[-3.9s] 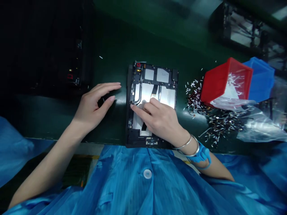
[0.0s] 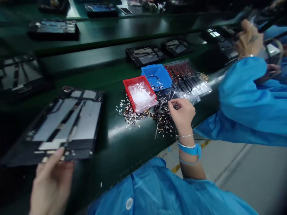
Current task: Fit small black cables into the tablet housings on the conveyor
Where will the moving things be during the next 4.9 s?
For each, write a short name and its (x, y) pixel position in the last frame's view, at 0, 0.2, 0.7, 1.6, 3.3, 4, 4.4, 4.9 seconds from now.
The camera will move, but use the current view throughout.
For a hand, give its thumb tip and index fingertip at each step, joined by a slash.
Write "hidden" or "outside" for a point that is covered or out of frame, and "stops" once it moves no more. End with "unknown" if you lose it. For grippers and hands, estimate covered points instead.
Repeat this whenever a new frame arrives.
open tablet housing: (63, 125) (87, 144) (99, 148) stops
small black cable: hidden hidden hidden (158, 113) (106, 129) (102, 123) (94, 131) (74, 161)
left hand: (64, 145)/(62, 144) (91, 179)/(93, 174) (85, 174)/(95, 166) (90, 119)/(96, 112) (109, 131)/(110, 129) (100, 126)/(103, 127) (90, 140)/(93, 141) (62, 175)/(76, 167)
right hand: (170, 102)/(168, 104) (174, 102)/(173, 104) (158, 110)/(157, 110) (156, 115)/(158, 117) (106, 127)/(110, 129) (125, 101)/(120, 97) (101, 126)/(97, 129) (81, 150)/(76, 156)

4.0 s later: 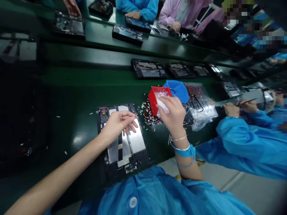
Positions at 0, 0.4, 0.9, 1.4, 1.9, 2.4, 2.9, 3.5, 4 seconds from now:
small black cable: (137, 116) (134, 120) (114, 142) (106, 138) (106, 139) (108, 133) (109, 133) (109, 130) (107, 136)
left hand: (137, 117)/(136, 119) (131, 127)/(132, 129) (108, 150)/(114, 147) (92, 158)/(96, 146) (87, 157)/(101, 144) (91, 155)/(103, 145) (103, 156)/(108, 141) (107, 158)/(112, 141) (104, 143)/(108, 128)
right hand: (159, 103)/(155, 99) (139, 118)/(135, 120) (119, 133)/(114, 138) (105, 137)/(104, 132) (107, 133)/(108, 133) (110, 126)/(111, 126) (109, 126)/(110, 125) (110, 124)/(110, 124) (125, 121)/(127, 120)

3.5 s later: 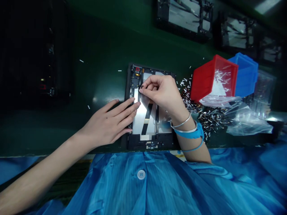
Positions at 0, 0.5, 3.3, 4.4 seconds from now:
small black cable: (139, 99) (138, 105) hidden hidden
left hand: (132, 129)/(140, 112) (134, 113)/(141, 95) (174, 144)/(171, 137) (187, 91)/(181, 86)
right hand: (141, 91)/(142, 92) (165, 93)/(166, 93) (217, 109)/(215, 113) (240, 121)/(235, 121)

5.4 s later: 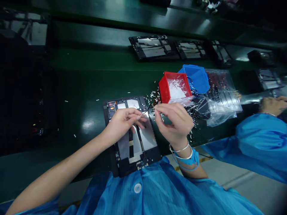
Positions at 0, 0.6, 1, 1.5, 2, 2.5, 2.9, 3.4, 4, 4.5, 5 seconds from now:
open tablet housing: (152, 47) (152, 47) (152, 47) (152, 47) (144, 44) (137, 81) (126, 134) stops
small black cable: (148, 109) (143, 113) (143, 111) (162, 107) (168, 108) (180, 99) (160, 114) (101, 138) (102, 140) (104, 139) (105, 136)
left hand: (144, 117)/(145, 118) (141, 116)/(146, 118) (144, 115)/(144, 114) (137, 69)/(134, 67) (146, 34)/(151, 41) unknown
right hand: (153, 112)/(150, 113) (144, 115)/(141, 117) (172, 97)/(169, 89) (167, 102)/(164, 105) (173, 103)/(167, 108) (185, 98)/(183, 100) (161, 111)/(166, 108) (103, 141)/(105, 136) (104, 138)/(102, 139) (103, 134)/(105, 133) (103, 127)/(105, 128)

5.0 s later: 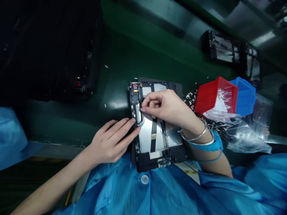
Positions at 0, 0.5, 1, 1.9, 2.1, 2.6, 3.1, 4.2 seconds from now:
open tablet housing: (157, 124) (157, 124) (157, 124) (156, 125) (150, 112) (169, 3) (174, 2) hidden
open tablet housing: (222, 48) (222, 48) (222, 48) (222, 48) (222, 48) (222, 48) (222, 48) (199, 36)
small black cable: (142, 119) (142, 115) (142, 115) (143, 119) (134, 92) hidden hidden hidden
left hand: (125, 139)/(138, 129) (130, 137)/(139, 131) (130, 139)/(140, 131) (136, 151)/(134, 133) (134, 140)/(126, 111) (148, 21)/(149, 3) (206, 32)/(194, 34) (218, 22)/(220, 33)
right hand: (142, 108)/(143, 111) (143, 109)/(144, 111) (143, 109)/(143, 111) (176, 131)/(177, 126) (184, 134)/(175, 116) (212, 129)/(205, 126) (195, 118)/(194, 120) (201, 119)/(197, 120)

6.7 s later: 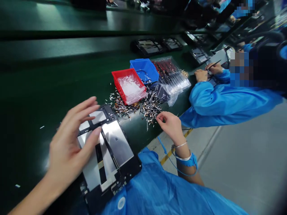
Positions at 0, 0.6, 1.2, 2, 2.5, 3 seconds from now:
small black cable: (156, 119) (118, 125) (116, 119) (110, 118) (97, 120) (74, 162)
left hand: (98, 127)/(101, 106) (119, 129)/(120, 130) (114, 125)/(121, 121) (109, 120)/(111, 122) (100, 123)/(103, 131) (55, 189)/(57, 175)
right hand: (158, 118)/(157, 119) (116, 120)/(119, 121) (118, 116)/(114, 119) (116, 108)/(111, 111) (104, 120)/(96, 125) (70, 156)/(70, 149)

